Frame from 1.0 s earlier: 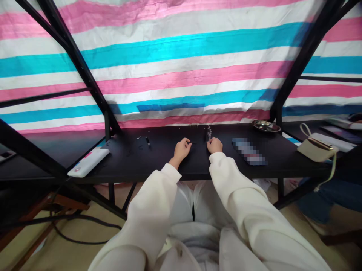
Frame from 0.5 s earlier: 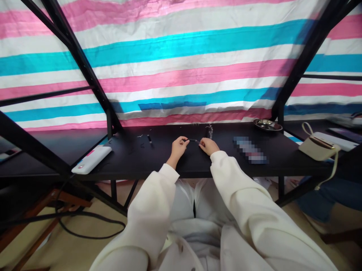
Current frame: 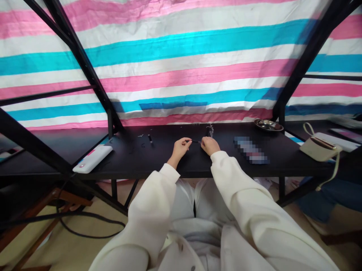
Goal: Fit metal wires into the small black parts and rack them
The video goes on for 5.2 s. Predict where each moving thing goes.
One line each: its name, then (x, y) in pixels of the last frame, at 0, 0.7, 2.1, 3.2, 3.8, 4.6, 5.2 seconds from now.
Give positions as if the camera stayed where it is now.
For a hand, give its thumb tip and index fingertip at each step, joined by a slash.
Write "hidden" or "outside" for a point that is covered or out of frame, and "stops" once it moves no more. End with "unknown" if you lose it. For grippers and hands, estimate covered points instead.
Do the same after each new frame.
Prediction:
small black part: (197, 142) (195, 144) (156, 139) stops
small black part: hidden hidden hidden hidden (209, 136) (208, 136) (198, 140)
left hand: (191, 142)/(192, 141) (193, 144)/(192, 144) (160, 143)/(158, 145) (158, 143)/(152, 143) (203, 144)/(205, 134) (194, 138)/(193, 138) (192, 139)/(191, 138)
right hand: (202, 143)/(202, 144) (200, 145)/(198, 145) (196, 147)/(196, 148) (201, 143)/(202, 147) (209, 141)/(211, 139) (206, 140)/(206, 140) (201, 143)/(201, 142)

